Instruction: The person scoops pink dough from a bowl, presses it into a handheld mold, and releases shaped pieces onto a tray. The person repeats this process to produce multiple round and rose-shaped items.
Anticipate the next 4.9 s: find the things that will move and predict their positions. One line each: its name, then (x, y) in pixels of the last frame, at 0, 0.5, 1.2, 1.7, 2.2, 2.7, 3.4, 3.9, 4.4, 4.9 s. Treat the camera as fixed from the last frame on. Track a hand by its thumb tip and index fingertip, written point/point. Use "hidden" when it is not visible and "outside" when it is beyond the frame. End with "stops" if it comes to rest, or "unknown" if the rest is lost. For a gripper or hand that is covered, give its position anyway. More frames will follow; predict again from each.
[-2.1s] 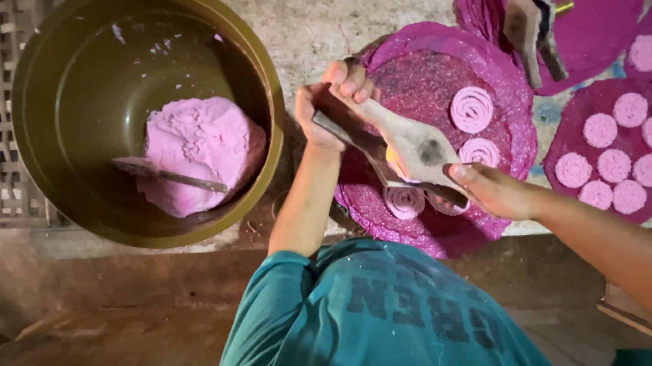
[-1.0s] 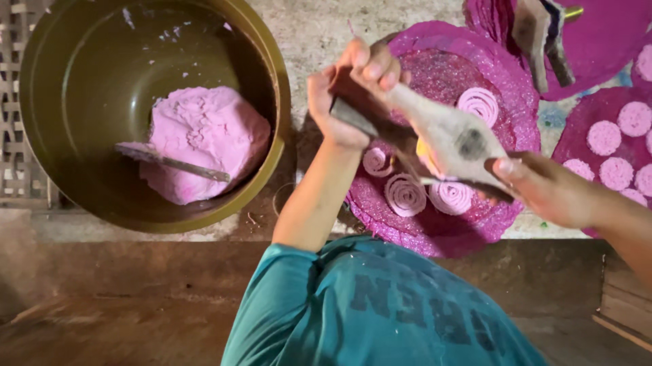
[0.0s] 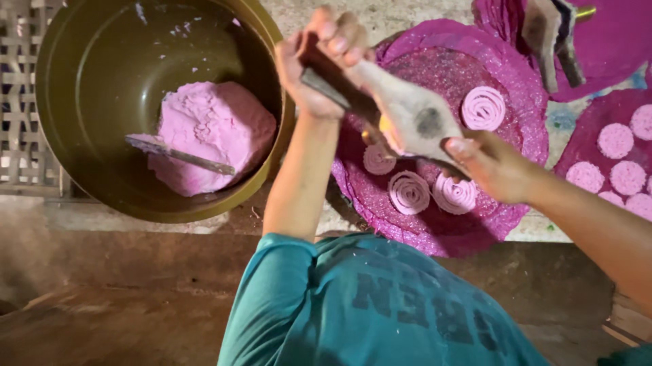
wooden dough press with brass nozzle: (402, 117) (447, 135) (435, 96) (402, 94) (413, 86) (438, 78) (496, 159) (505, 145) (453, 110) (447, 103)
left hand: (292, 34)/(322, 40) (343, 62)/(373, 65) (375, 94)/(387, 85) (282, 8)/(334, 30) (347, 111)/(358, 80) (338, 145)/(339, 128) (353, 178)/(351, 171) (351, 154)/(361, 130) (385, 25)/(413, 41) (375, 24)/(400, 42)
right hand: (452, 139)/(449, 166) (507, 157)/(493, 188) (485, 123)/(469, 145) (446, 113)/(452, 144) (461, 108)/(442, 138) (496, 119)/(447, 134) (530, 216)/(480, 180) (548, 195)/(484, 168) (494, 133)/(483, 160) (485, 129)/(483, 160)

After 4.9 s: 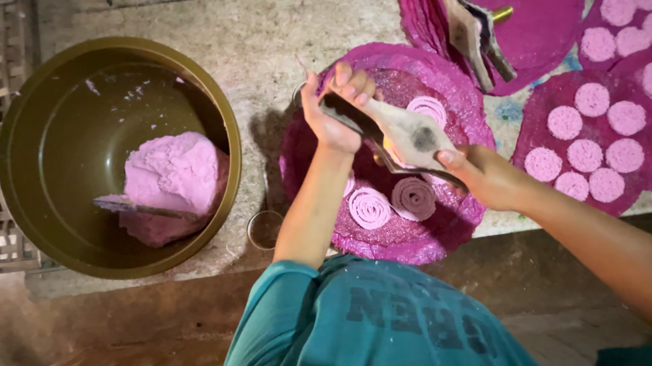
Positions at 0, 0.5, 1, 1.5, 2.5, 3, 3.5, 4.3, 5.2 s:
wooden dough press with brass nozzle: (399, 134) (396, 129) (402, 109) (431, 109) (430, 85) (434, 77) (468, 65) (566, 157) (411, 231)
left hand: (311, 75)/(339, 87) (296, 68)/(328, 80) (306, 48)/(333, 62) (345, 47)/(368, 58) (342, 14)/(369, 25) (386, 98)/(402, 79) (380, 118)/(377, 98) (379, 173)/(383, 148) (468, 254)/(470, 236)
right hand: (443, 152)/(450, 177) (442, 148)/(440, 171) (447, 128)/(454, 159) (474, 123)/(479, 151) (473, 102)/(473, 121) (478, 100)/(471, 120) (507, 99)/(486, 120) (604, 213)/(531, 175) (507, 270)/(527, 199)

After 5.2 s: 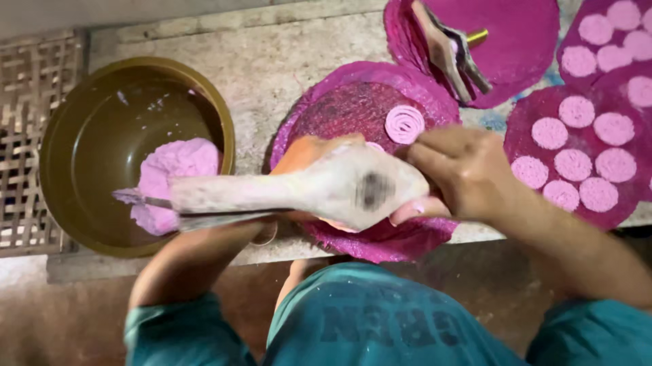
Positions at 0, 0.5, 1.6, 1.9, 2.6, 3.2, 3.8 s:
wooden dough press with brass nozzle: (331, 191) (222, 355) (9, 251) outside (71, 255) (39, 268) (23, 247)
dough-smeared knife: (145, 200) (145, 200) (147, 244) (147, 256) hidden hidden (9, 274)
left hand: (380, 214)/(387, 203) (201, 361)/(210, 337) (37, 257)/(12, 253) (28, 260)/outside (97, 271)/(62, 237) (62, 276)/(29, 245) (56, 249)/(34, 230)
right hand: (403, 221)/(419, 163) outside/(275, 336) (131, 226)/(134, 221) (158, 283)/(157, 255) (51, 280)/(48, 264) (28, 296)/(25, 287) (40, 280)/(32, 263)

